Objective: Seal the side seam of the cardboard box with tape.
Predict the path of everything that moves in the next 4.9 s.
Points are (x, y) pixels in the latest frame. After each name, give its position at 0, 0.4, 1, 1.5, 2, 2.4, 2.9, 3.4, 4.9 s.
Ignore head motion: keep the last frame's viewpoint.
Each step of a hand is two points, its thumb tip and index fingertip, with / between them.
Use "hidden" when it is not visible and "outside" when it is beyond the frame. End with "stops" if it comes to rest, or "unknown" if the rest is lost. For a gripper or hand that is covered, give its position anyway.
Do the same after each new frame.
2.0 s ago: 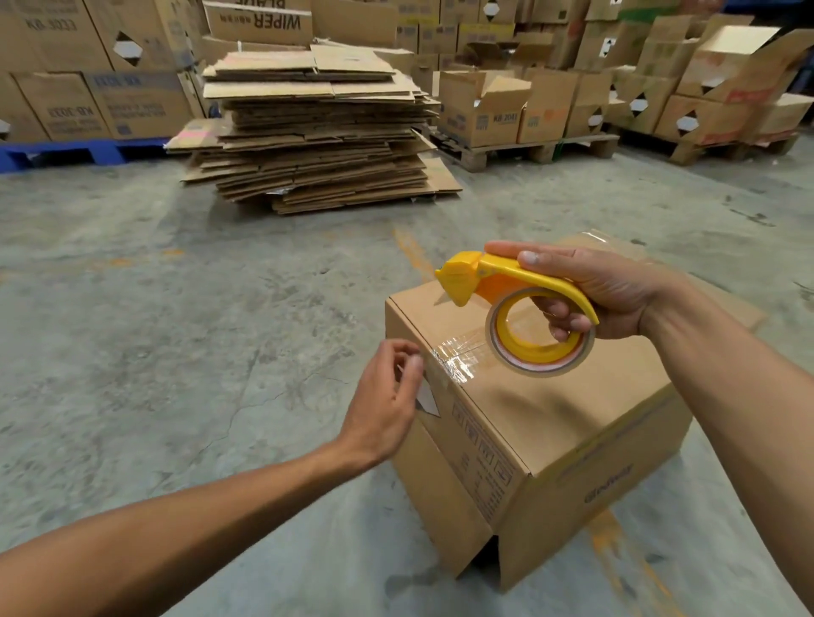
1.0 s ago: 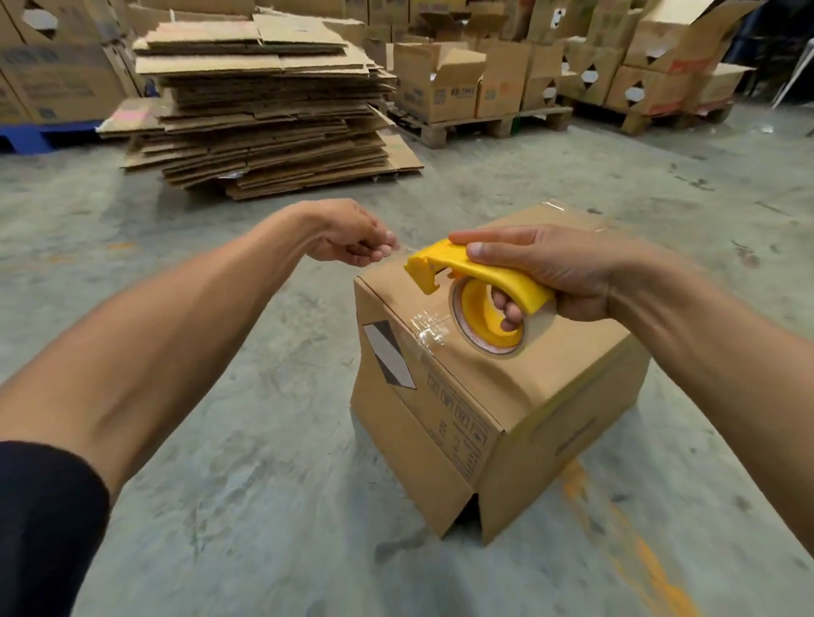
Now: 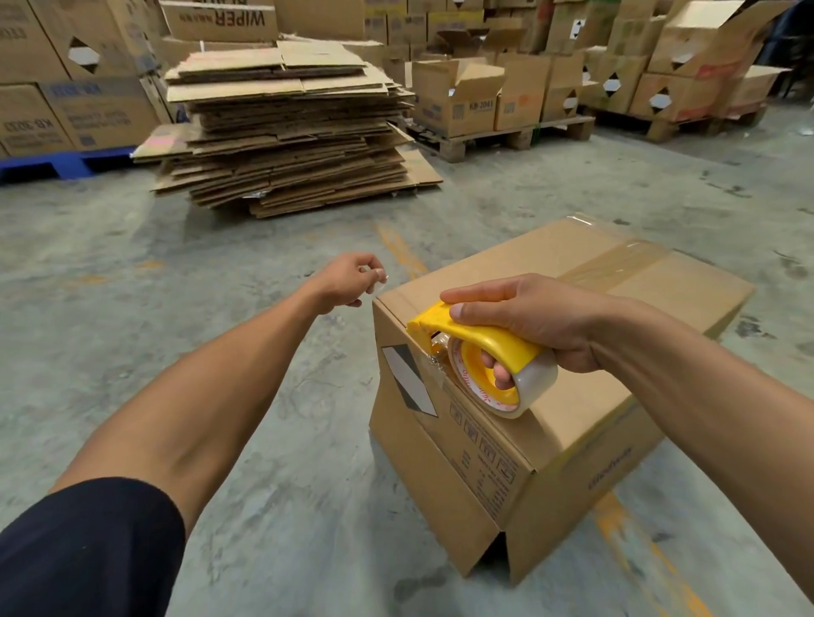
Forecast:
yellow tape dispenser: (486, 357) (486, 360) (485, 364) (487, 370) (523, 403) (506, 387) (645, 527) (654, 531) outside
left hand: (382, 269)/(385, 281) (386, 289)/(389, 299) (366, 260)/(395, 290) (421, 299)/(436, 283) (433, 313)/(445, 280) (458, 326)/(472, 296) (472, 338)/(485, 305) (559, 401)/(588, 367) (634, 517)/(660, 446)
right hand: (448, 311)/(434, 296) (444, 316)/(433, 300) (445, 317)/(434, 303) (449, 322)/(437, 308) (484, 344)/(470, 323) (469, 331)/(451, 320) (614, 453)/(575, 407) (607, 457)/(573, 412) outside/(589, 588)

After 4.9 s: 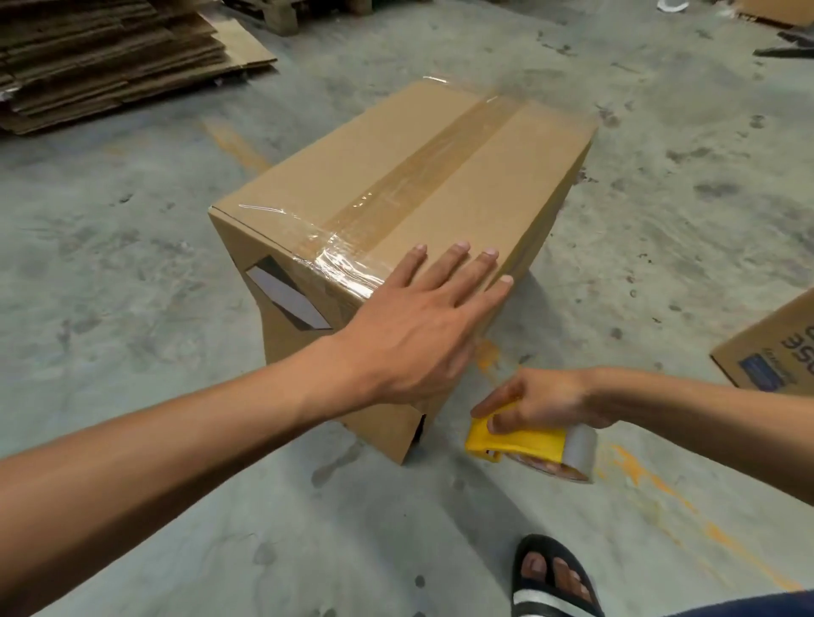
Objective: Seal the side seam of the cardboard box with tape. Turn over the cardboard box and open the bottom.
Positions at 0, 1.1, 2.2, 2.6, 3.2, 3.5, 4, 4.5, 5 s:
yellow tape dispenser: (530, 447) (418, 461) (418, 461) hidden hidden hidden hidden hidden hidden
brown cardboard box with yellow stripe: (401, 248) (401, 248) (342, 251) (323, 264) (47, 207) (115, 296) stops
left hand: (485, 336)/(502, 270) (429, 332)/(439, 280) (150, 170)/(118, 159) (142, 206)/(124, 226) outside outside outside outside outside
right hand: (489, 425)/(468, 411) (449, 338)/(459, 355) (458, 141)/(473, 122) (412, 143)/(451, 113) (217, 185)/(260, 73) (258, 248)/(280, 178) (258, 199)/(256, 194) (230, 181)/(237, 151) (250, 203)/(253, 157)

